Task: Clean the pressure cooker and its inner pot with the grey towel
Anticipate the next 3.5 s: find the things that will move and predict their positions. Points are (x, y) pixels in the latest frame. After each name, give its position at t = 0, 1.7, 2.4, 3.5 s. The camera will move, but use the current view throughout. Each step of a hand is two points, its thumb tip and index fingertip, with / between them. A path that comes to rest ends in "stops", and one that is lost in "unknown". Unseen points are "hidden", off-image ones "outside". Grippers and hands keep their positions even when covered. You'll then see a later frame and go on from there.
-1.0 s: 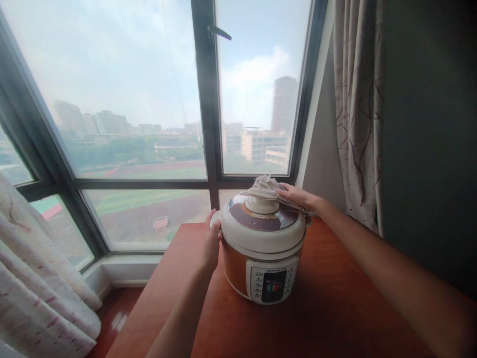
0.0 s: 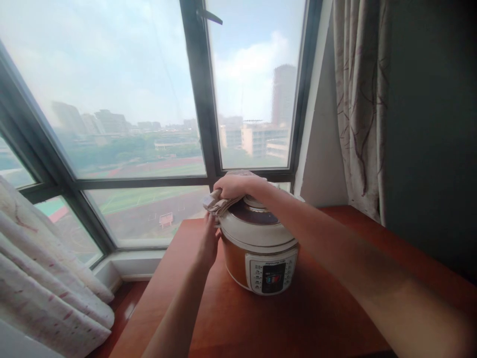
grey patterned towel: (222, 201) (228, 197) (235, 210) hidden
right hand: (226, 197)/(221, 199) (249, 186)/(253, 189) (248, 186)/(253, 190) (256, 189)/(253, 184)

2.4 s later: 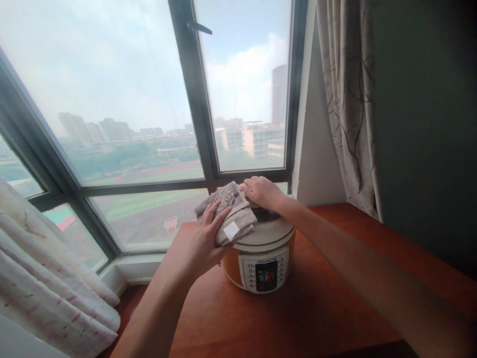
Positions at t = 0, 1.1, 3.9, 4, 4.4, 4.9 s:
grey patterned towel: (227, 212) hidden (288, 228) (288, 227) (244, 229) (232, 213)

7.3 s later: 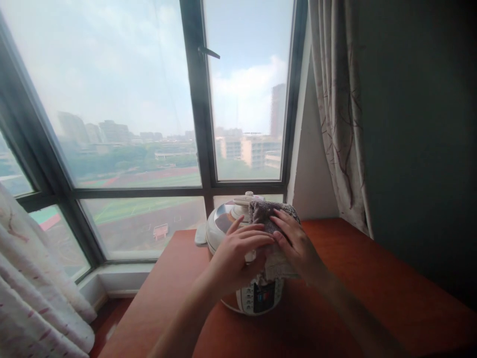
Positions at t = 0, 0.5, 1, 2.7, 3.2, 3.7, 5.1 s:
grey patterned towel: (273, 231) (259, 233) (281, 223) (219, 204) (244, 195) (264, 197) (244, 193)
left hand: (265, 252)/(274, 243) (221, 218)/(224, 210) (222, 221)/(223, 211) stops
right hand: (275, 235)/(268, 219) (237, 266)/(233, 231) (275, 226)/(270, 212) (217, 202)/(211, 205) (235, 196)/(240, 198) (253, 191)/(256, 200) (239, 200)/(232, 196)

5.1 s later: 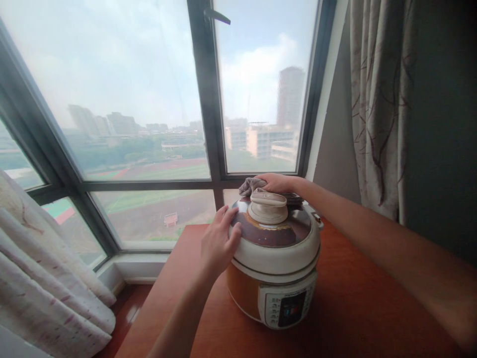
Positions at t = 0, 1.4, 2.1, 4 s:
grey patterned towel: (261, 188) (263, 189) (295, 198) (323, 211)
left hand: (237, 223)/(238, 209) (230, 220)/(224, 203) (228, 219)/(228, 204) (228, 219)/(230, 204)
right hand: (255, 196)/(246, 190) (250, 190)/(257, 191) (300, 203)/(290, 196) (326, 224)/(321, 213)

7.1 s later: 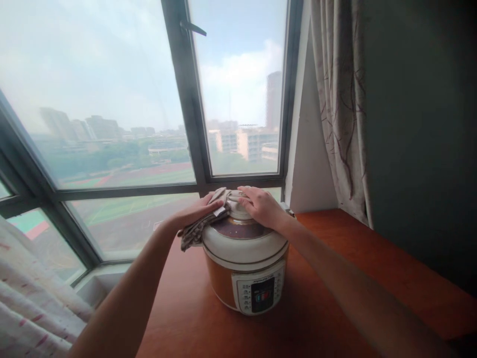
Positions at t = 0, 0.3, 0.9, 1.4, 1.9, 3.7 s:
grey patterned towel: (204, 221) (208, 228) (238, 246) (252, 242) (263, 251) (280, 272)
left hand: (224, 203)/(226, 195) (220, 243)/(211, 208) (257, 284)/(260, 240) (315, 297)/(311, 255) (198, 227)/(202, 217) (200, 226)/(208, 214)
right hand: (240, 199)/(237, 190) (240, 200)/(238, 189) (263, 183)/(256, 183) (273, 227)/(262, 209) (228, 282)/(242, 234) (273, 289)/(284, 256)

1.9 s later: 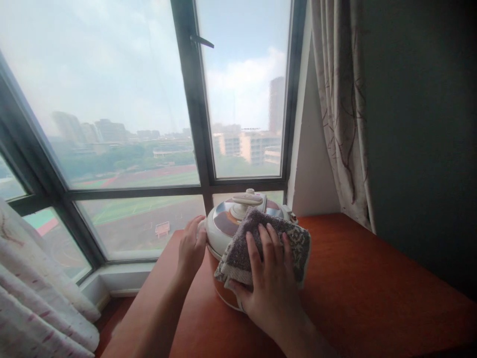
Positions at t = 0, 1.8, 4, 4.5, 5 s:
grey patterned towel: (265, 251) (281, 272) hidden hidden (280, 268)
right hand: (231, 279)/(245, 234) (274, 289)/(285, 257) unknown

